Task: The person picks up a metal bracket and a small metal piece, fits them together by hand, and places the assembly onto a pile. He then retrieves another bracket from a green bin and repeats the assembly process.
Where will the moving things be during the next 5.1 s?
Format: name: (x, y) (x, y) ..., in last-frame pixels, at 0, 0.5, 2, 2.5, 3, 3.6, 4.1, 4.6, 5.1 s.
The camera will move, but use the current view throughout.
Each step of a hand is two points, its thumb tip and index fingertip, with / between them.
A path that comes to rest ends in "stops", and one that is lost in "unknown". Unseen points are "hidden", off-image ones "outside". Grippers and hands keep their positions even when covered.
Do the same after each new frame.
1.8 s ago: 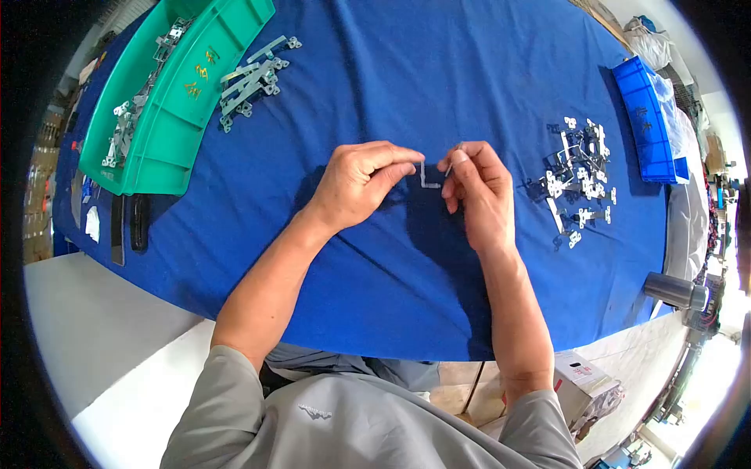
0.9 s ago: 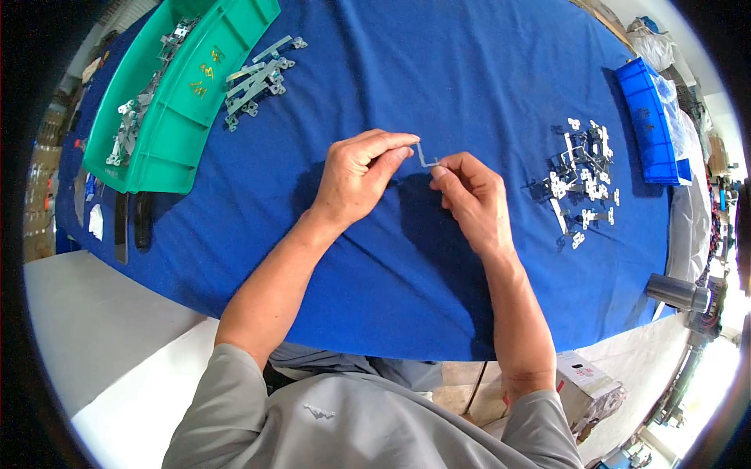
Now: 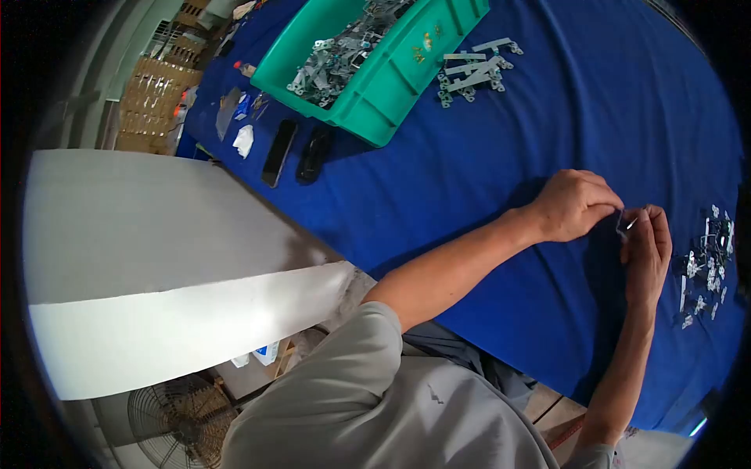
bent metal bracket: (618, 223) (616, 194) (616, 194) (617, 197) (620, 213) (620, 221) (616, 192) (621, 211) (615, 190)
small thin metal piece: (630, 225) (623, 210) (623, 210) (624, 210) (627, 212) (639, 222) (625, 210) (627, 209) (633, 209)
left hand: (611, 205)/(618, 201) (605, 181)/(611, 178) (604, 183)/(611, 177) (606, 186)/(614, 180) (609, 198)/(618, 194) (611, 206)/(618, 204) (604, 183)/(611, 180) (609, 197)/(618, 194) (600, 179)/(608, 175)
right hand: (645, 209)/(637, 211) (623, 215)/(618, 218) (625, 214)/(617, 218) (623, 215)/(616, 221) (632, 213)/(622, 212) (651, 209)/(640, 212) (625, 215)/(618, 220) (631, 212)/(623, 210) (631, 214)/(624, 217)

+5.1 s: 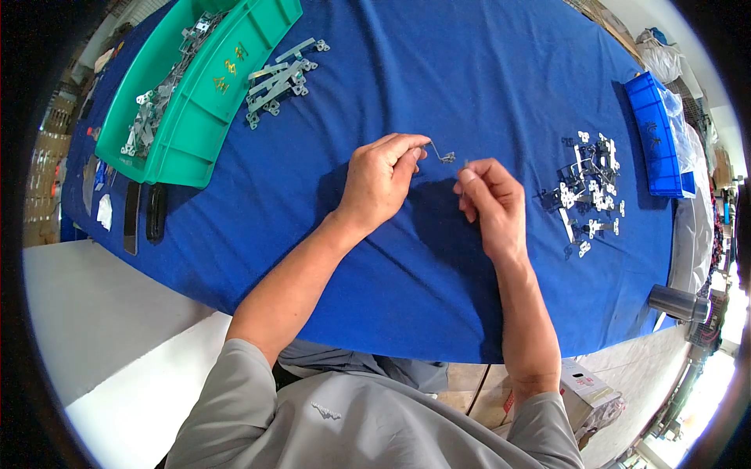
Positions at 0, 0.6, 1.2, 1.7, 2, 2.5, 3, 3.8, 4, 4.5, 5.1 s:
bent metal bracket: (439, 152) (442, 159) (445, 168) (437, 155) (443, 160) (447, 169) (439, 159) (447, 173) (437, 156) (440, 160) (447, 171)
small thin metal piece: (466, 165) (453, 170) (452, 172) (452, 170) (451, 174) (458, 168) (452, 172) (473, 166) (455, 169) stops
left hand: (417, 148)/(428, 140) (421, 154)/(431, 144) (428, 165)/(441, 156) (417, 151)/(426, 142) (421, 155)/(433, 145) (429, 168)/(443, 158) (417, 151)/(428, 144) (426, 164)/(437, 155) (415, 150)/(425, 142) (418, 154)/(429, 146) (427, 168)/(440, 159)
right hand: (464, 171)/(458, 176) (454, 176)/(450, 182) (455, 177)/(452, 175) (452, 176)/(447, 181) (452, 177)/(451, 180) (462, 173)/(458, 172) (451, 176)/(447, 180) (472, 166)/(465, 168) (455, 175)/(449, 178) (450, 177)/(449, 182) (461, 173)/(460, 173)

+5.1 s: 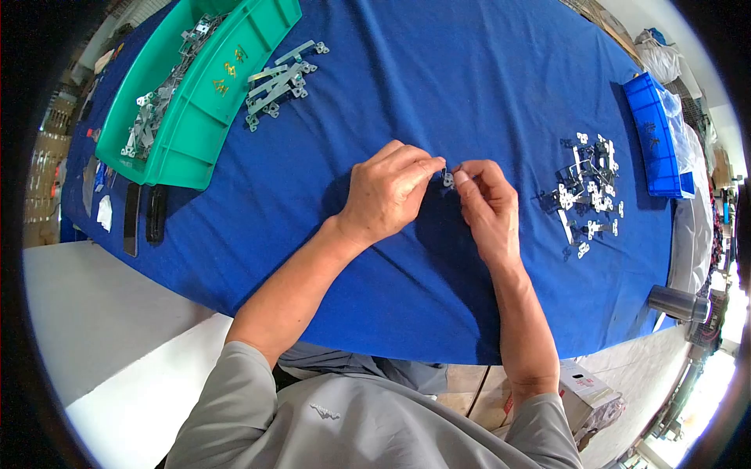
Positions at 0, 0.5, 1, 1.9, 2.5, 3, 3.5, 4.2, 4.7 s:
bent metal bracket: (446, 174) (437, 161) (443, 169) (435, 160) (436, 157) (432, 155) (433, 159) (449, 179) (433, 152)
left hand: (426, 170)/(439, 161) (416, 154)/(426, 146) (424, 165)/(437, 156) (432, 161)/(434, 121) (422, 161)/(433, 143) (425, 162)/(428, 139) (429, 166)/(435, 143) (436, 184)/(450, 163) (424, 152)/(426, 143)
right hand: (459, 175)/(459, 175) (448, 179)/(445, 182) (450, 177)/(452, 176) (462, 172)/(459, 173) (458, 177)/(453, 177) (453, 179)/(450, 182) (454, 178)/(452, 181) (463, 178)/(452, 174) (466, 171)/(458, 174)

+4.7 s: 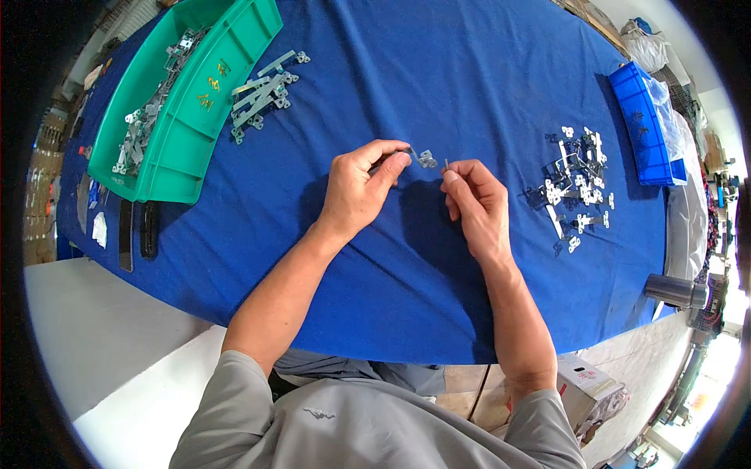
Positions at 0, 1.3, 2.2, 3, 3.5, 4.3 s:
bent metal bracket: (414, 156) (415, 156) (430, 177) (415, 156) (429, 176) (414, 155)
left hand: (406, 156)/(408, 147) (409, 162)/(408, 150) (416, 182)/(425, 164) (405, 160)/(407, 152) (415, 180)/(424, 163) (405, 157)/(407, 147)

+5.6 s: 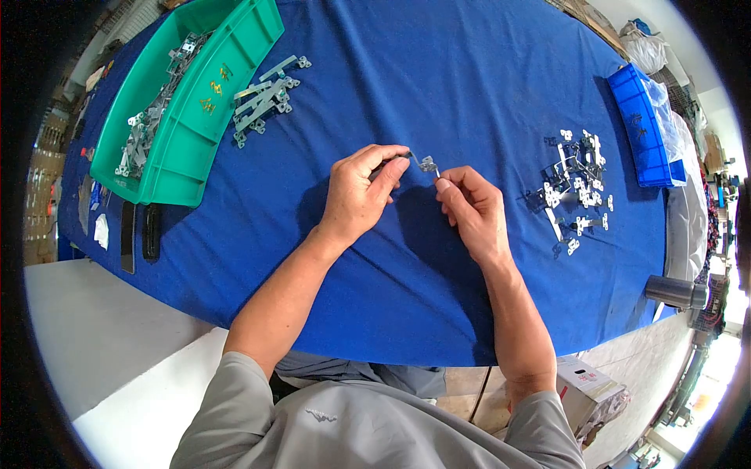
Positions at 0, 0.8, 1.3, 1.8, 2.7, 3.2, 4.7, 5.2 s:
bent metal bracket: (414, 158) (431, 182) (415, 163) (421, 169) (414, 162) (420, 168) (415, 163) (423, 174)
left hand: (404, 160)/(409, 152) (418, 187)/(427, 172) (406, 166)/(408, 156) (413, 177)/(415, 155) (408, 168)/(408, 154) (412, 174)/(414, 156) (407, 168)/(409, 156) (413, 179)/(417, 162)

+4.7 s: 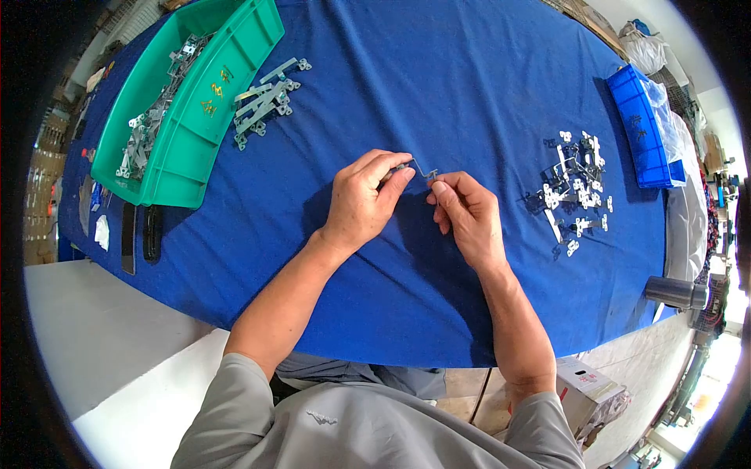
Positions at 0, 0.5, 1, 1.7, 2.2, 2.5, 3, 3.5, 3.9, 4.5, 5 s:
bent metal bracket: (415, 165) (423, 176) (412, 162) (420, 173) (412, 164) (416, 166) (422, 175) (421, 172) (417, 166) (421, 181) (385, 164)
small thin metal piece: (435, 178) (435, 185) (445, 172) (433, 183) (444, 173) (433, 180) (434, 185) (461, 168) (433, 181) (434, 182) (452, 170)
left hand: (407, 170)/(408, 158) (413, 181)/(417, 164) (405, 169)/(405, 157) (411, 178)/(415, 162) (406, 166)/(405, 156) (408, 171)/(407, 159) (413, 180)/(415, 164) (412, 177)/(412, 163) (409, 172)/(410, 157) (417, 187)/(419, 170) (374, 172)/(378, 155)
right hand: (436, 183)/(429, 186) (435, 182)/(436, 180) (444, 179)/(436, 180) (436, 180)/(434, 181) (444, 180)/(436, 186) (434, 185)/(427, 187) (432, 186)/(436, 183) (454, 174)/(445, 176) (432, 186)/(424, 186) (436, 185)/(433, 185) (453, 177)/(455, 177)

